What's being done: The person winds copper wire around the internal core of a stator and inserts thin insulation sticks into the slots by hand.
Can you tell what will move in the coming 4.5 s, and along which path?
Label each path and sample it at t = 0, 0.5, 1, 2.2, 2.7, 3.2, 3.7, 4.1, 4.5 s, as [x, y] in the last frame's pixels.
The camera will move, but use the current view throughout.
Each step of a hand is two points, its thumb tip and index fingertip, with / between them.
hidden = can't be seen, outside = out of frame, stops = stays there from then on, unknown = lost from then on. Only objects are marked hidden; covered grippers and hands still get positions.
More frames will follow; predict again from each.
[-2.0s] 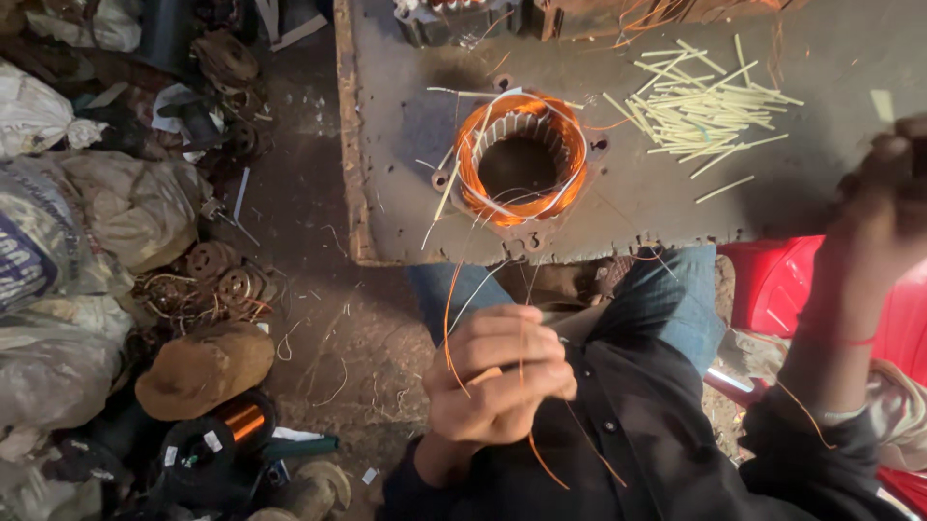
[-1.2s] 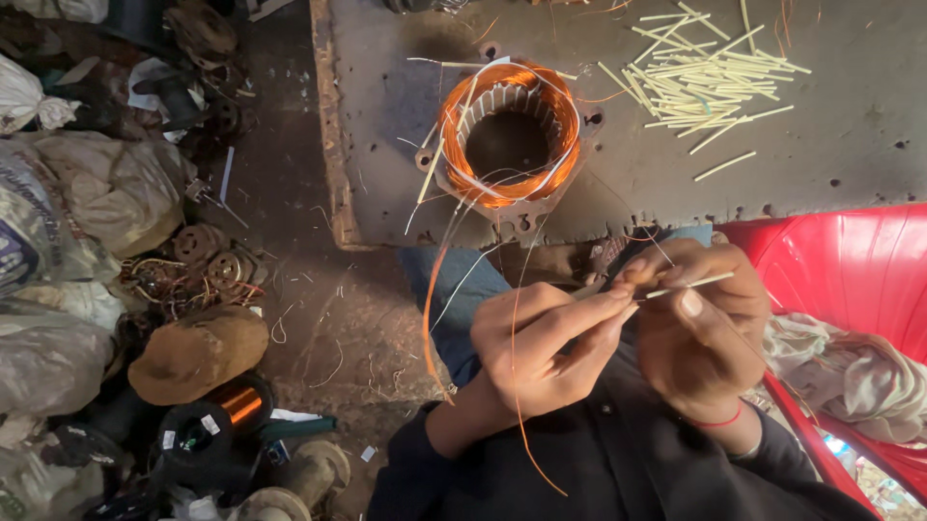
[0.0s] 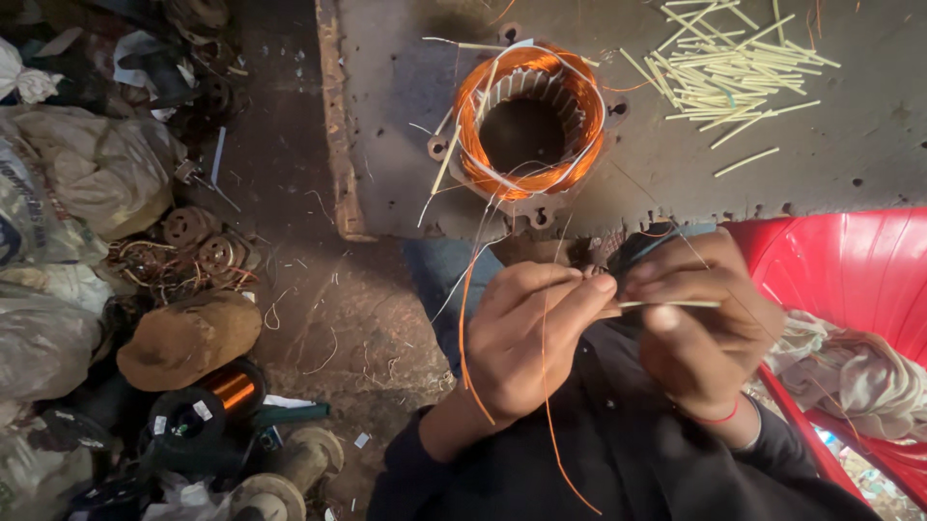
thin cream insulation stick: [669, 304] [642, 321] [590, 351] [513, 234] [506, 209] hidden hidden hidden hidden
left hand: [602, 305]/[606, 276] [585, 320]/[600, 298] [612, 346]/[619, 357] [521, 260]/[514, 261] [503, 235]/[501, 220] [578, 225]/[592, 191] [577, 227]/[610, 183] [586, 209]/[592, 189] [581, 219]/[607, 172]
right hand: [663, 313]/[654, 292] [628, 326]/[621, 303] [653, 442]/[645, 414] [761, 192]/[765, 187] [567, 226]/[569, 214] [650, 251]/[663, 239] [648, 296]/[654, 299] [674, 232]/[694, 195] [632, 220]/[636, 211]

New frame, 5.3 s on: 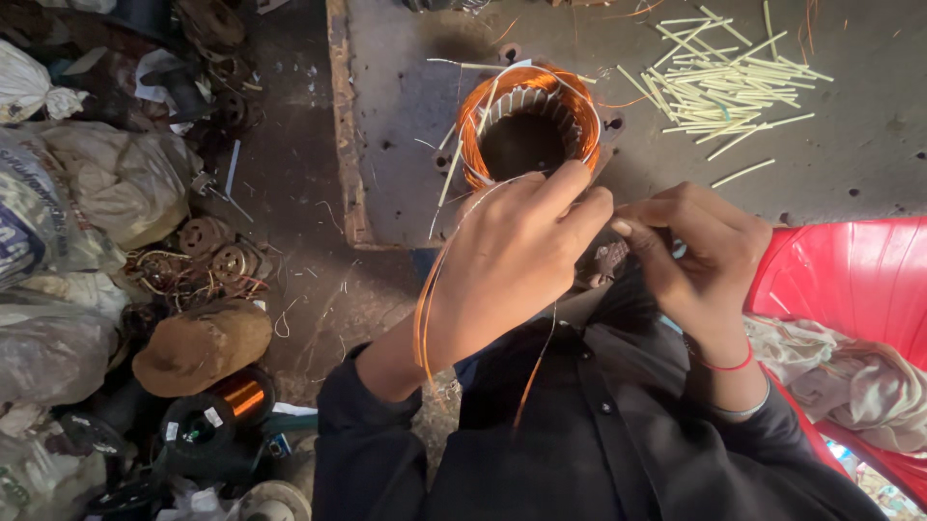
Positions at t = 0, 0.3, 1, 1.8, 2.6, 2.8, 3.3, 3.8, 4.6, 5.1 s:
left hand: [575, 231]/[594, 207] [583, 220]/[592, 197] [575, 213]/[584, 188] [571, 215]/[576, 193] [562, 223]/[589, 194] [563, 216]/[588, 192] [566, 213]/[587, 192] [565, 216]/[582, 196] [578, 221]/[589, 198] [580, 236]/[595, 204]
right hand: [625, 223]/[632, 218] [623, 234]/[619, 225] [622, 225]/[623, 219] [649, 270]/[652, 252] [612, 233]/[620, 220] [606, 222]/[615, 211] [609, 229]/[615, 219] [628, 245]/[633, 231] [618, 238]/[627, 225] [613, 232]/[620, 227]

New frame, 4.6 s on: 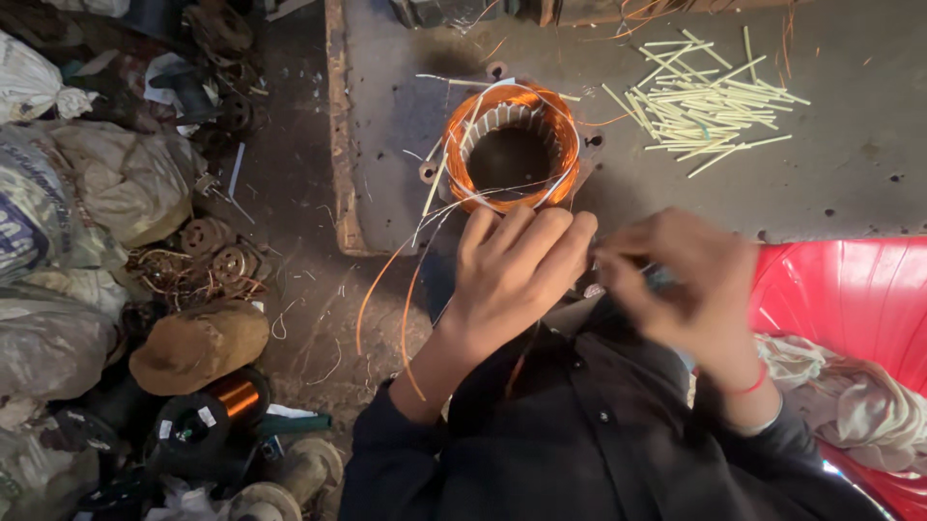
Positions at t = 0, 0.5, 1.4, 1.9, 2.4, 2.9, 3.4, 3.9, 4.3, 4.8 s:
thin cream insulation stick: [713, 161] [713, 161] [713, 161] [713, 161] [713, 161] [698, 162] [820, 237] [738, 341] [712, 328] [701, 321]
left hand: [573, 234]/[583, 213] [575, 249]/[589, 219] [568, 237]/[580, 220] [517, 262]/[503, 250] [549, 295]/[514, 254] [518, 306]/[516, 302] [500, 412]/[496, 407] [628, 353]/[637, 341] [625, 334]/[618, 320] [629, 330]/[609, 316]
right hand: [611, 252]/[620, 239] [606, 246]/[613, 241] [620, 285]/[626, 274] [583, 255]/[603, 230] [607, 186]/[619, 140] [711, 168]/[703, 156] [798, 248]/[824, 230] [738, 356]/[734, 338] [710, 339]/[707, 325] [699, 329]/[704, 317]

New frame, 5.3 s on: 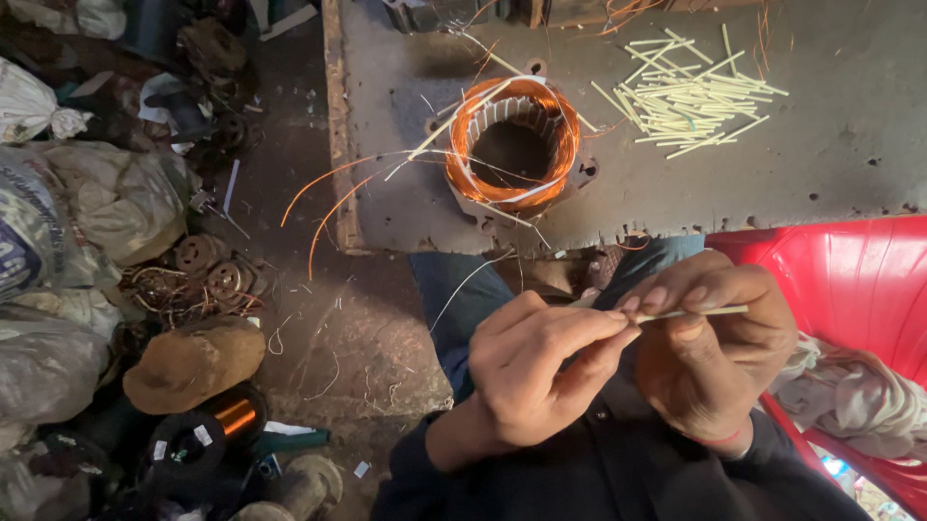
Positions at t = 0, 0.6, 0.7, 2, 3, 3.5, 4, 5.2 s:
thin cream insulation stick: [691, 313] [644, 313] [667, 303] [522, 244] [515, 249] stops
thin cream insulation stick: [695, 146] [695, 146] [695, 146] [695, 146] [695, 146] [732, 184] [779, 232] [772, 385]
left hand: [632, 327]/[610, 317] [588, 318]/[578, 305] [594, 316]/[575, 302] [538, 279]/[540, 249] [540, 286]/[536, 282] [494, 255]/[471, 236] [515, 287]/[510, 276] [662, 353]/[670, 354]
right hand: [686, 321]/[688, 312] [660, 329]/[648, 320] [667, 324]/[654, 316] [588, 321]/[585, 310] [707, 211]/[710, 211] [707, 150]/[716, 149] [761, 262]/[756, 265] [764, 398]/[786, 363]

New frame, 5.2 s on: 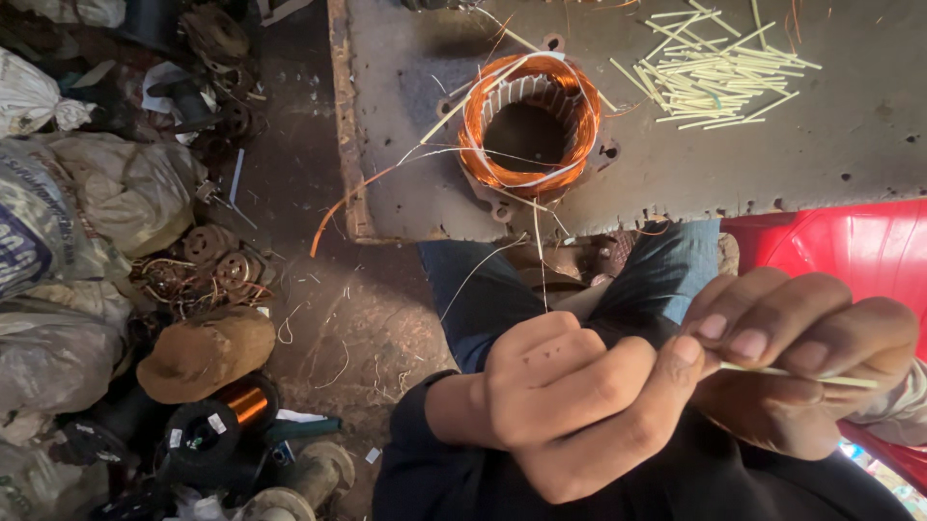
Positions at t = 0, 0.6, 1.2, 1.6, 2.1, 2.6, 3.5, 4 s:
thin cream insulation stick: [797, 375] [771, 338] [617, 317] [526, 201] hidden hidden hidden hidden
left hand: [681, 342]/[690, 344] [655, 331]/[656, 337] [575, 283]/[570, 267] [550, 242]/[558, 221] [530, 179]/[509, 175] [546, 163]/[538, 148] [614, 181]/[612, 165] [607, 190]/[621, 182]
right hand: [786, 388]/[810, 352] [773, 355]/[757, 327] [707, 406]/[699, 361] [632, 452]/[656, 454] [573, 192]/[577, 162] [580, 258]/[596, 205] [656, 186]/[660, 183] [677, 245]/[681, 236]

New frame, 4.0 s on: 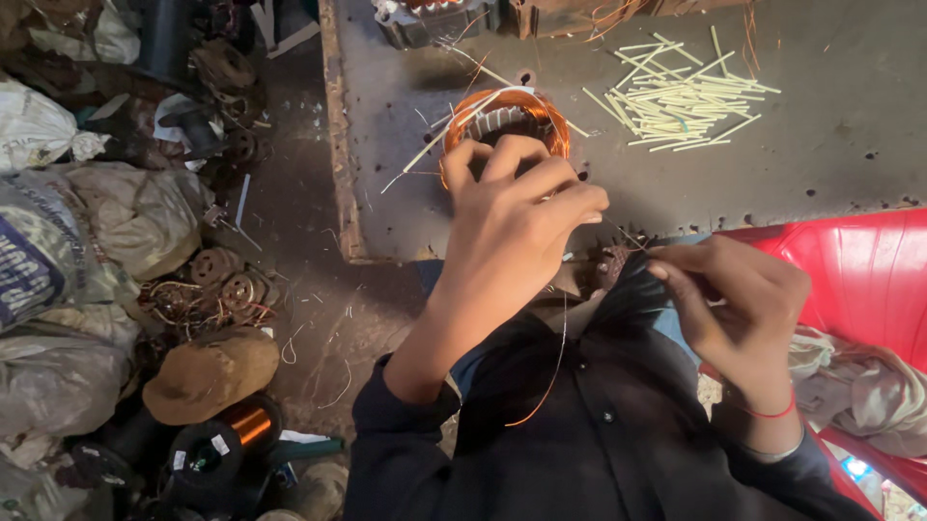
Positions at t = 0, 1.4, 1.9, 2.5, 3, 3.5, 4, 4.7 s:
left hand: [591, 209]/[603, 202] [574, 226]/[587, 213] [563, 233]/[583, 214] [568, 232]/[582, 213] [562, 236]/[581, 209] [566, 234]/[582, 213] [566, 240]/[589, 219] [569, 245]/[585, 225]
right hand: [662, 260]/[666, 252] [622, 258]/[623, 249] [608, 251]/[605, 238] [609, 246]/[613, 243] [609, 249]/[606, 243] [763, 233]/[780, 202] [623, 239]/[631, 231] [619, 249]/[618, 244]

